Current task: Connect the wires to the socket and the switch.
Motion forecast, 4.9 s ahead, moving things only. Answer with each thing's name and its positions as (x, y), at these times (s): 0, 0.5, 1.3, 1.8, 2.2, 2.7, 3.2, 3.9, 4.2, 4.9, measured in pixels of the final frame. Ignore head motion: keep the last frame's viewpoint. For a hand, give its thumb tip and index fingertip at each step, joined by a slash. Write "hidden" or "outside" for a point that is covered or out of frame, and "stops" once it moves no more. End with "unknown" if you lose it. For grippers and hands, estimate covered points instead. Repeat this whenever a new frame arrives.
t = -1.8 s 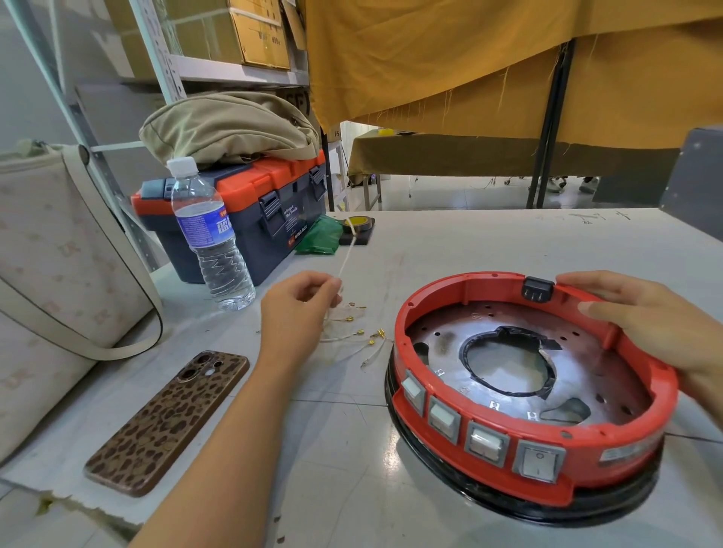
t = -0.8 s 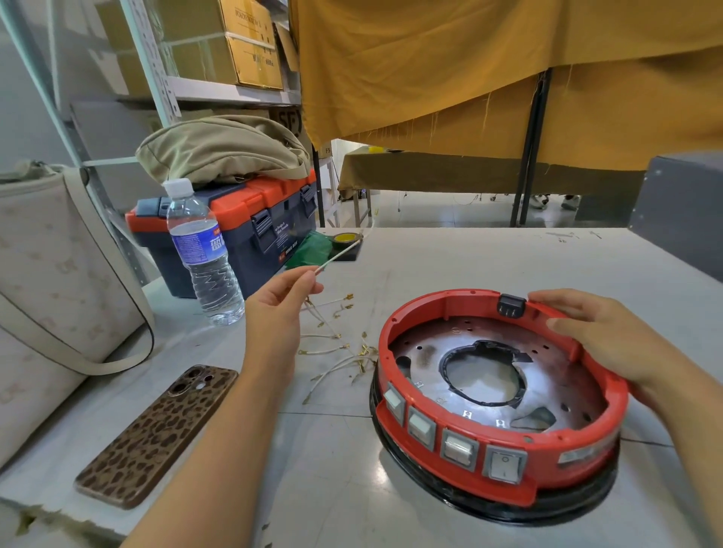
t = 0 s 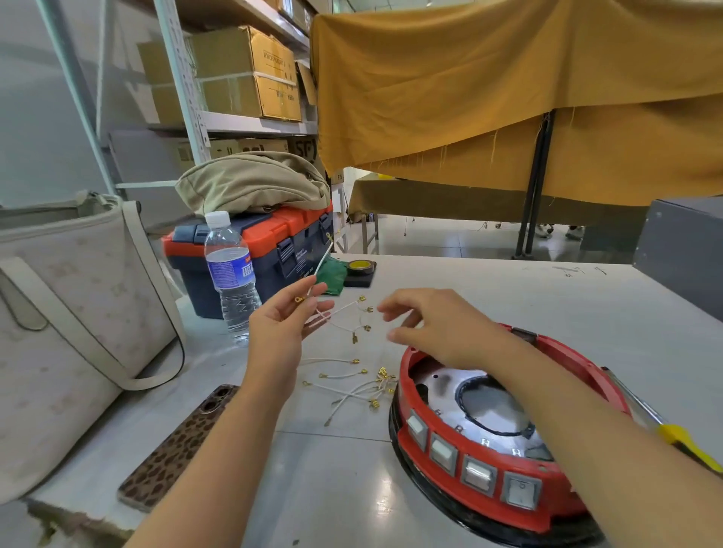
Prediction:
branched white wire harness with brass terminals: (320, 303) (343, 311) (420, 326) (454, 342) (480, 352) (485, 345) (469, 328) (462, 360) (468, 362) (456, 381)
left hand: (313, 299)/(318, 275) (333, 302)/(335, 282) (404, 307)/(410, 296) (436, 329)/(440, 314) (466, 336)/(472, 311) (468, 331)/(475, 320) (446, 318)/(459, 306) (462, 368)/(473, 332) (470, 370)/(495, 328) (523, 331)/(527, 336)
right hand: (384, 327)/(370, 303) (362, 310)/(358, 307) (464, 316)/(456, 326) (527, 316)/(523, 323) (527, 343)/(525, 352) (513, 351)/(509, 358) (552, 317)/(556, 312) (535, 334)/(526, 323) (535, 338)/(520, 318) (538, 324)/(523, 308)

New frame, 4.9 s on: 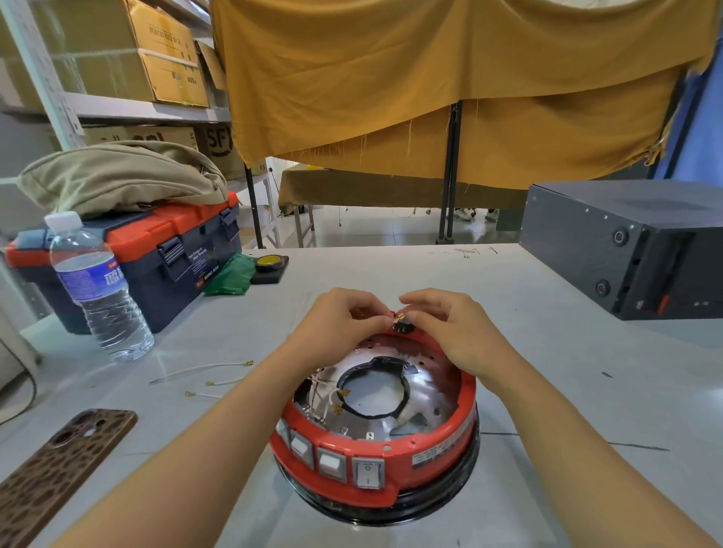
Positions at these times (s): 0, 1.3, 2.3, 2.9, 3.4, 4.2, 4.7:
round red and black cooker base: (375, 416) (371, 443) (377, 449) stops
branched white wire harness with brass terminals: (333, 373) (321, 396) (329, 404) (329, 408) (328, 370) (329, 361) (338, 385)
left hand: (393, 316)/(396, 321) (399, 346)/(403, 349) (417, 356)/(418, 361) (418, 358)/(420, 360) (420, 356)/(422, 361) (426, 349)/(427, 357) (418, 345)/(420, 340)
right hand: (407, 309)/(395, 294) (410, 337)/(393, 326) (420, 339)/(404, 335) (421, 339)/(404, 335) (422, 340)/(404, 335) (437, 347)/(404, 342) (429, 344)/(406, 337)

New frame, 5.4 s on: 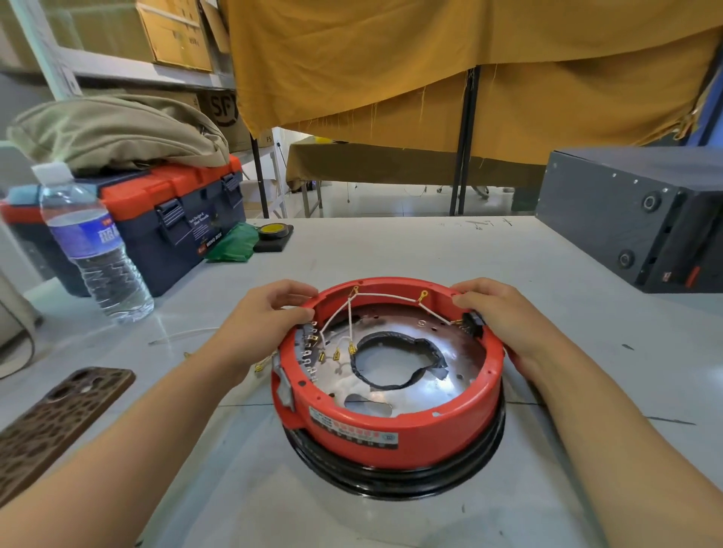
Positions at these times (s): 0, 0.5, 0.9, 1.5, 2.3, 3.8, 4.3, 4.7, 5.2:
round red and black cooker base: (389, 382) (401, 379) stops
short white wire with spade terminal: hidden hidden hidden hidden hidden hidden hidden (239, 332) (212, 307)
loose bunch of white wires with brass terminals: (240, 349) (240, 349) (240, 349) (240, 349) (240, 349) (237, 346) (243, 345) (243, 345) (224, 344)
left hand: (312, 309)/(323, 293) (271, 314)/(283, 312) (243, 329)/(251, 321) (251, 317)/(252, 318) (238, 330)/(245, 329) (237, 324)/(246, 321) (262, 335)/(264, 337) (251, 324)/(255, 329) (238, 297)/(243, 287)

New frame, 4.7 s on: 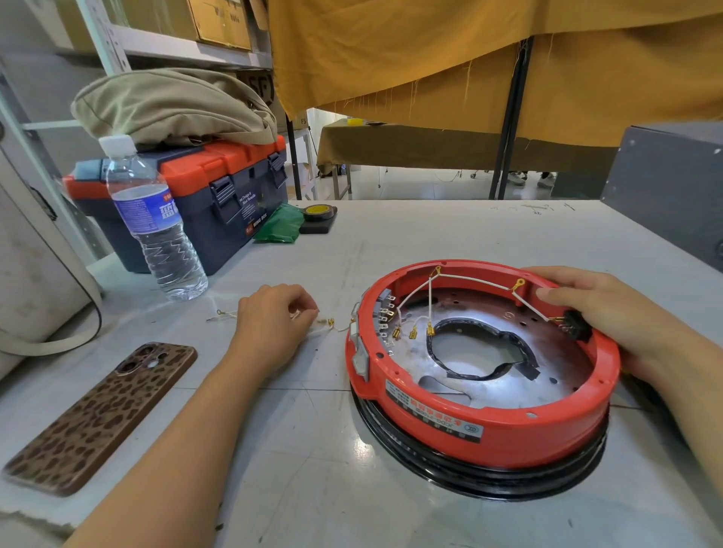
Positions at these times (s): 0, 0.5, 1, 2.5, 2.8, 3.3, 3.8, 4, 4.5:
round red and black cooker base: (482, 374) (479, 374) (458, 371) (448, 372) stops
short white wire with spade terminal: (300, 314) (276, 287) (335, 279) (511, 317) (503, 316) stops
loose bunch of white wires with brass terminals: (311, 328) (293, 326) stops
left hand: (312, 306)/(317, 312) (302, 277)/(308, 267) (362, 282)/(374, 274) (535, 310)/(540, 312) (528, 314)/(530, 319) (536, 316)/(532, 323) (535, 320)/(532, 328) (534, 320)/(534, 331) (533, 322)/(537, 333)
right hand: (538, 299)/(509, 280) (538, 299)/(510, 280) (531, 299)/(505, 283) (539, 288)/(503, 282) stops

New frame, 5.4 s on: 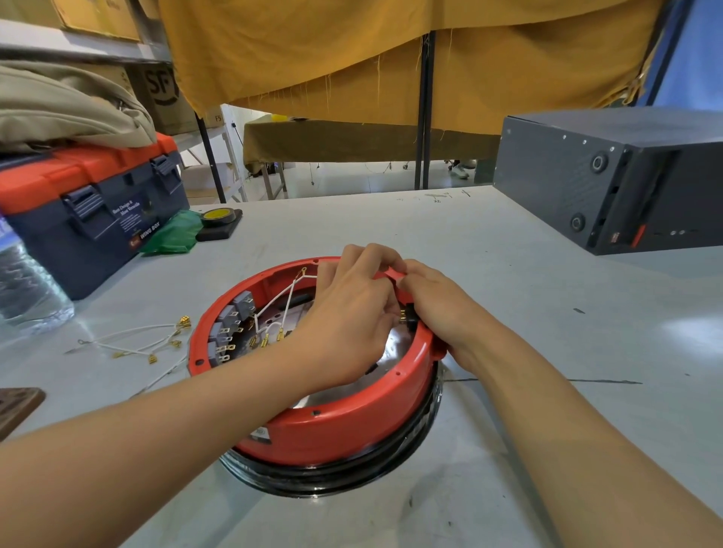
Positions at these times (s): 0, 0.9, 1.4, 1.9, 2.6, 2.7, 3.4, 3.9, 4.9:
round red and black cooker base: (317, 372) (335, 367) (348, 363) (352, 362) (349, 363) (348, 363) (335, 363) (327, 365) (316, 363)
short white wire with spade terminal: (398, 314) (357, 321) stops
white wire with ring terminal: hidden hidden hidden (157, 334) (117, 323) (114, 319) (198, 305) (344, 313) (361, 312)
left hand: (390, 310)/(393, 320) (241, 274)/(252, 278) (198, 328)/(206, 323) (183, 325)/(191, 315) (187, 307)/(199, 298) (185, 304)/(198, 296) (272, 291)/(283, 279) (372, 305)/(372, 306) (388, 312)/(386, 314)
right hand: (403, 285)/(375, 282) (402, 288)/(377, 274) (408, 288)/(382, 273) (406, 285)/(383, 273) (403, 285)/(380, 273) (401, 279)/(382, 273) (400, 287)/(393, 289) (402, 284)/(384, 280) (397, 283)/(380, 277)

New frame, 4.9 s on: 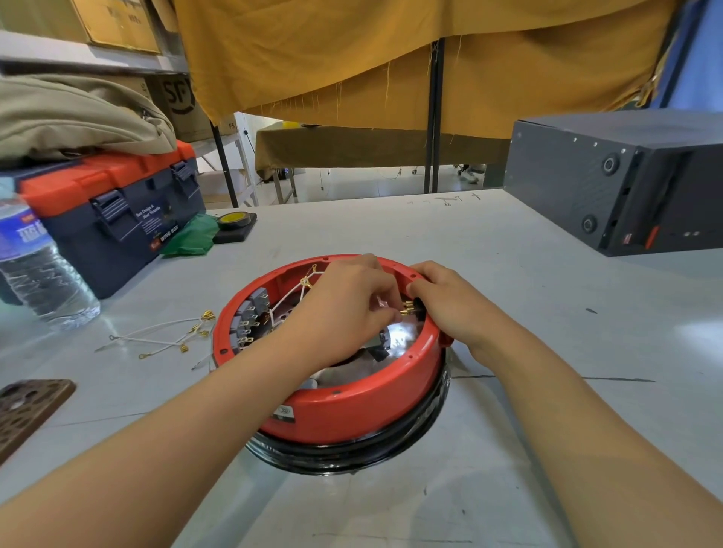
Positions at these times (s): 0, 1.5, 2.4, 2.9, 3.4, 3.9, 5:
round red and black cooker base: (331, 359) (331, 360) (343, 352) (338, 371) (364, 373) (364, 374) (355, 362)
white wire with ring terminal: (381, 303) (383, 303) (338, 323) (338, 323) (338, 323) (361, 335) (337, 330)
left hand: (402, 310)/(400, 311) (405, 308)/(404, 306) (257, 301)/(276, 288) (287, 300)/(304, 270) (345, 294)/(353, 284) (355, 298)/(357, 295) (330, 293)/(325, 300)
right hand: (410, 282)/(393, 277) (413, 284)/(392, 281) (418, 277)/(404, 252) (410, 248)/(418, 289) (403, 286)/(377, 268) (391, 296)/(377, 271) (405, 287)/(406, 288)

